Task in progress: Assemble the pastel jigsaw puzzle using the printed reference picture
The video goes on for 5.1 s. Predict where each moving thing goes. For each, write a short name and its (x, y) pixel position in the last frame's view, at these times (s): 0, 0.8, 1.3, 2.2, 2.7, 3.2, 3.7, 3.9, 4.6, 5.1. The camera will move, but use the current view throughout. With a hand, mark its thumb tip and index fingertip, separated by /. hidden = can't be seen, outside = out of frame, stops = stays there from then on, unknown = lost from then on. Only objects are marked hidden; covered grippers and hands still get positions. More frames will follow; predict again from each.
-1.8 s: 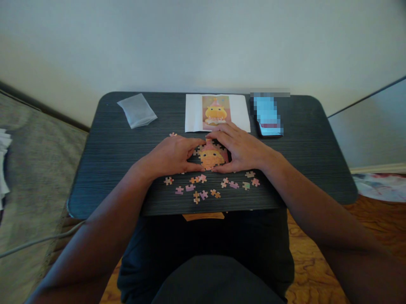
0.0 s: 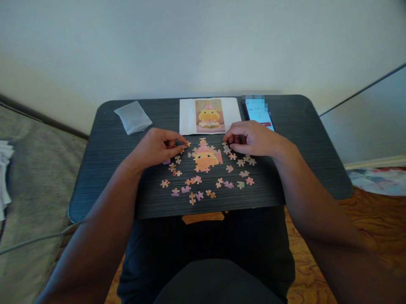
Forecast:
left hand: (186, 149)/(189, 146) (184, 146)/(184, 144) (178, 140)/(177, 137) (174, 146)/(173, 143) (174, 147)/(172, 144) (186, 163)/(187, 160) (174, 144)/(173, 143) (172, 147)/(170, 143) (171, 150)/(170, 145) (169, 148)/(171, 144)
right hand: (232, 148)/(225, 145) (230, 144)/(227, 144) (230, 146)/(228, 145) (227, 146)/(229, 145) (228, 145)/(228, 145) (226, 140)/(229, 141) (227, 140)/(229, 141) stops

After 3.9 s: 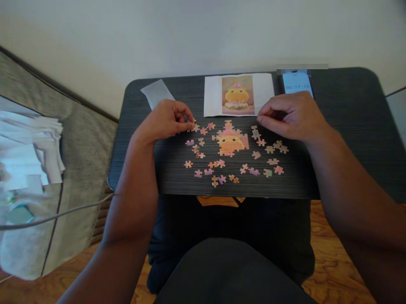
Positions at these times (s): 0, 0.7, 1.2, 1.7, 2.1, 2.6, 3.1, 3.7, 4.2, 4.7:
left hand: (194, 128)/(192, 125) (193, 132)/(192, 126) (191, 129)/(193, 125) (190, 137)/(190, 132) (189, 136)/(187, 133) (190, 117)/(190, 115) (198, 121)/(203, 116) (187, 114)/(188, 115) (192, 121)/(190, 119) (193, 121)/(190, 121)
right hand: (256, 122)/(258, 124) (260, 120)/(262, 123) (258, 121)/(261, 124) (259, 121)/(261, 124) (260, 121)/(262, 122) (262, 119)/(263, 121) stops

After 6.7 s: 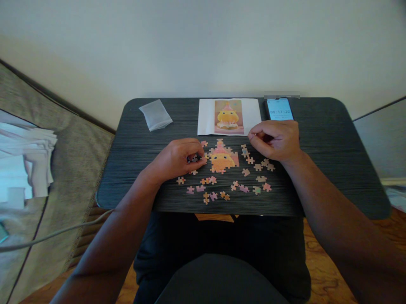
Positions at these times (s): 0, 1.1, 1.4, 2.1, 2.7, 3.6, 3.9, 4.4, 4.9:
small peach jigsaw piece: (206, 156) (200, 165) stops
small pink and tan jigsaw piece: (204, 144) (204, 144) (204, 144) (204, 147) (206, 153) (208, 157) stops
left hand: (205, 159)/(203, 161) (202, 168)/(199, 170) (203, 145)/(205, 143) (199, 148)/(203, 147) (207, 153)/(205, 153) (208, 162)/(208, 161) (207, 161)/(206, 162) (206, 160)/(206, 163) (208, 162)/(204, 164)

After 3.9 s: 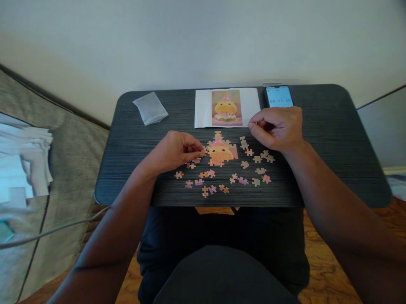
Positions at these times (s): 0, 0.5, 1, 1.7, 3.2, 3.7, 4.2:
small pink and tan jigsaw piece: (206, 150) (206, 151) (205, 150) (204, 146) (210, 131) (213, 128) (213, 131)
left hand: (205, 155)/(204, 155) (204, 154)/(204, 156) (205, 156)/(202, 158) (207, 151)/(208, 143) (208, 132)/(209, 132) (211, 130)/(211, 130) (212, 132)/(212, 132)

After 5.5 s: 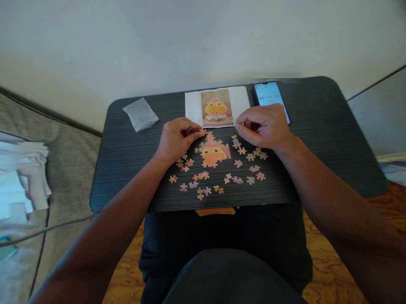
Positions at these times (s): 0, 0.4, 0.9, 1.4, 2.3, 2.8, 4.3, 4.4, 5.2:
small pink and tan jigsaw piece: (204, 131) (202, 128) (213, 129) (218, 132) (214, 139) (195, 149) (192, 148) (193, 148) (197, 151)
left hand: (203, 133)/(203, 131) (202, 130)/(204, 127) (212, 129)/(211, 119) (215, 130)/(216, 121) (212, 142)/(214, 139) (192, 152)/(196, 148) (189, 149)/(188, 148) (189, 149)/(188, 149) (194, 155)/(196, 156)
right hand: (237, 129)/(239, 131) (237, 129)/(238, 131) (231, 131)/(225, 125) (225, 135)/(221, 133) (218, 143)/(220, 139) (226, 133)/(229, 135) (250, 112)/(255, 124) (249, 113)/(254, 125) (243, 118)/(249, 128)

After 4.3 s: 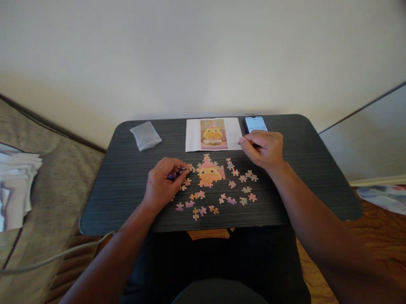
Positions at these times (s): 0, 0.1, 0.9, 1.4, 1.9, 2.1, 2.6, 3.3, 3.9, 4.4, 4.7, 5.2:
left hand: (188, 169)/(187, 168) (188, 169)/(187, 169) (191, 175)/(194, 176) stops
right hand: (241, 141)/(246, 150) (241, 141)/(246, 151) (236, 145)/(241, 153) (235, 146)/(244, 154) (236, 145)/(245, 154) (236, 145)/(245, 154) (235, 146)/(244, 153) (235, 146)/(244, 154) (220, 169)/(212, 168) (212, 177)/(206, 174) stops

